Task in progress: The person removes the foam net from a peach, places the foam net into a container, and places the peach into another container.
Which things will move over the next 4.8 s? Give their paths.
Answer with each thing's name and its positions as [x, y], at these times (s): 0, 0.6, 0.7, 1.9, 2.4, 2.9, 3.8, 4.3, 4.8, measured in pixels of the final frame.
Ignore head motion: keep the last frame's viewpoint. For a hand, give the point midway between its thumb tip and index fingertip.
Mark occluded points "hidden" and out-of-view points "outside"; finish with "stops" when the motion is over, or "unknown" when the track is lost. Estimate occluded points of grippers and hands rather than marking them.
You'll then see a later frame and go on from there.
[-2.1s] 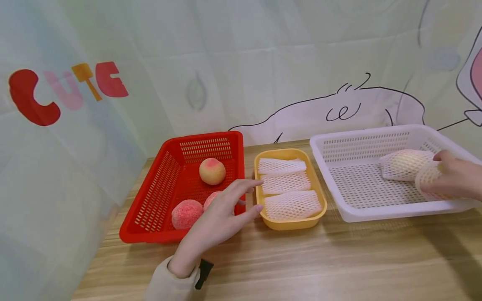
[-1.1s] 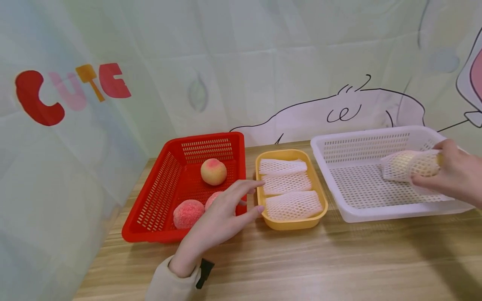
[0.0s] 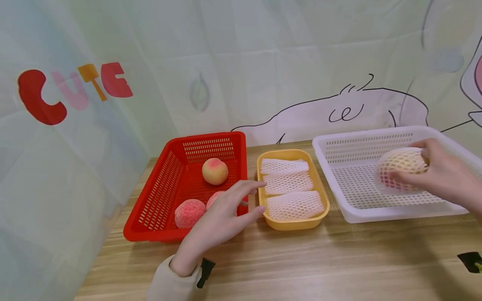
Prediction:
yellow peach with red tip: [401, 170] [386, 167] [379, 166] [343, 176] [326, 180] [311, 184] [295, 182] [287, 183] [286, 184]
white foam net: [401, 171] [385, 167] [379, 167] [343, 177] [326, 181] [311, 184] [295, 182] [289, 182] [287, 183]
left hand: [257, 197] [257, 198] [258, 198] [258, 199] [258, 199] [258, 199] [256, 194] [252, 186] [255, 185]
right hand: [389, 161] [374, 157] [369, 157] [334, 165] [318, 169] [304, 171] [292, 168] [288, 168] [288, 169]

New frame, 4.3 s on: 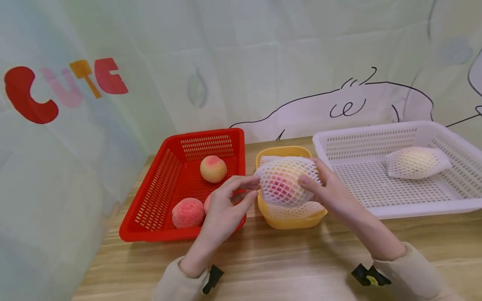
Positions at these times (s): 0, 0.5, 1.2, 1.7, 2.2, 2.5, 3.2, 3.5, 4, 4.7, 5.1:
yellow peach with red tip: [286, 182] [285, 183] [281, 185] [277, 188] [275, 189] [274, 189] [272, 189] [271, 189] [265, 186] [259, 182] [254, 179]
right hand: [286, 166] [287, 167] [286, 167] [285, 169] [285, 173] [285, 171] [287, 169] [288, 168] [291, 168] [295, 168] [298, 166]

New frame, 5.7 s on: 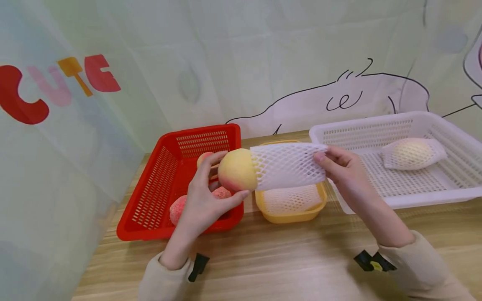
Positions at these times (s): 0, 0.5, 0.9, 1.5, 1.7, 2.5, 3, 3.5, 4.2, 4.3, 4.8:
yellow peach with red tip: [239, 171] [213, 165] [191, 164] [169, 171] [168, 173] [178, 181] [184, 187] [181, 189] [176, 191] stops
white foam net: [288, 166] [293, 152] [285, 165] [278, 175] [276, 178] [279, 183] [281, 183] [281, 182] [285, 180] stops
left hand: [229, 172] [208, 164] [187, 162] [165, 167] [165, 170] [170, 179] [172, 182] [168, 182] [204, 172] [208, 170] [224, 167]
right hand: [301, 155] [307, 144] [295, 153] [287, 159] [285, 161] [284, 172] [281, 178] [277, 176] [279, 167] [281, 165] [284, 162]

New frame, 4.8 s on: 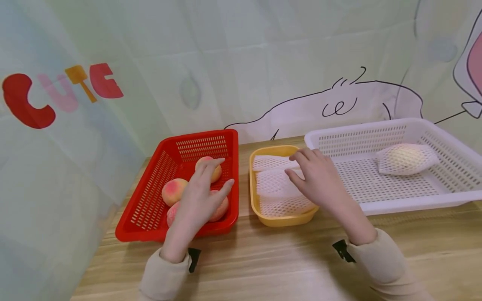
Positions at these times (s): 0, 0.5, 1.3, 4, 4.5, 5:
white foam net: [407, 160] [407, 160] [407, 160] hidden hidden [399, 153]
left hand: [220, 170] [230, 175] [235, 180] [238, 183] stops
right hand: [279, 166] [278, 165] [297, 176] unknown

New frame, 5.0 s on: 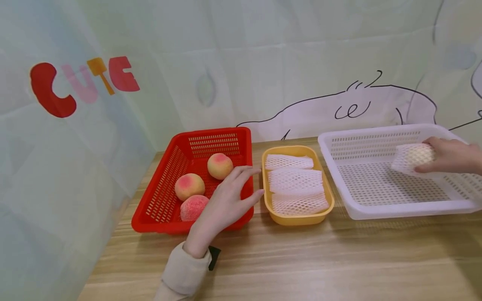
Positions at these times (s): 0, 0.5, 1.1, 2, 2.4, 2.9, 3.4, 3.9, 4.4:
pale cream and pink peach: [419, 156] [421, 154] [405, 150] [378, 157] [365, 166] [336, 177] [319, 185] [309, 189] [302, 188]
white foam net: [413, 158] [415, 155] [398, 151] [372, 158] [359, 167] [331, 178] [313, 185] [304, 189] [302, 189]
left hand: [253, 182] [254, 183] [255, 185] [255, 186] [257, 187] [257, 186] [259, 187] [267, 192] [270, 194]
right hand: [409, 158] [407, 155] [386, 152] [357, 159] [343, 167] [319, 178] [302, 185] [294, 189] [292, 188]

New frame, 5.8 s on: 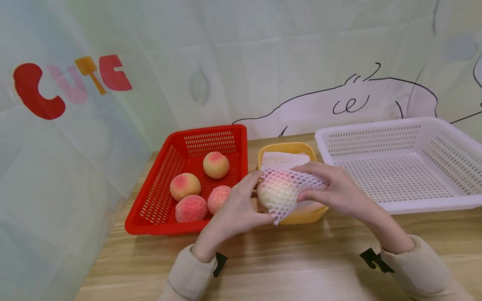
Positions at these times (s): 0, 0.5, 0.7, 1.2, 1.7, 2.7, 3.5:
pale cream and pink peach: [276, 191] [271, 188] [268, 187] [245, 174] [213, 170] [206, 177] hidden
white foam net: [289, 189] [290, 185] [293, 185] [300, 174] [302, 166] [288, 183] hidden
left hand: [265, 195] [262, 189] [261, 188] [238, 174] [205, 170] [197, 179] unknown
right hand: [284, 184] [289, 180] [291, 180] [299, 171] [305, 166] [286, 195] unknown

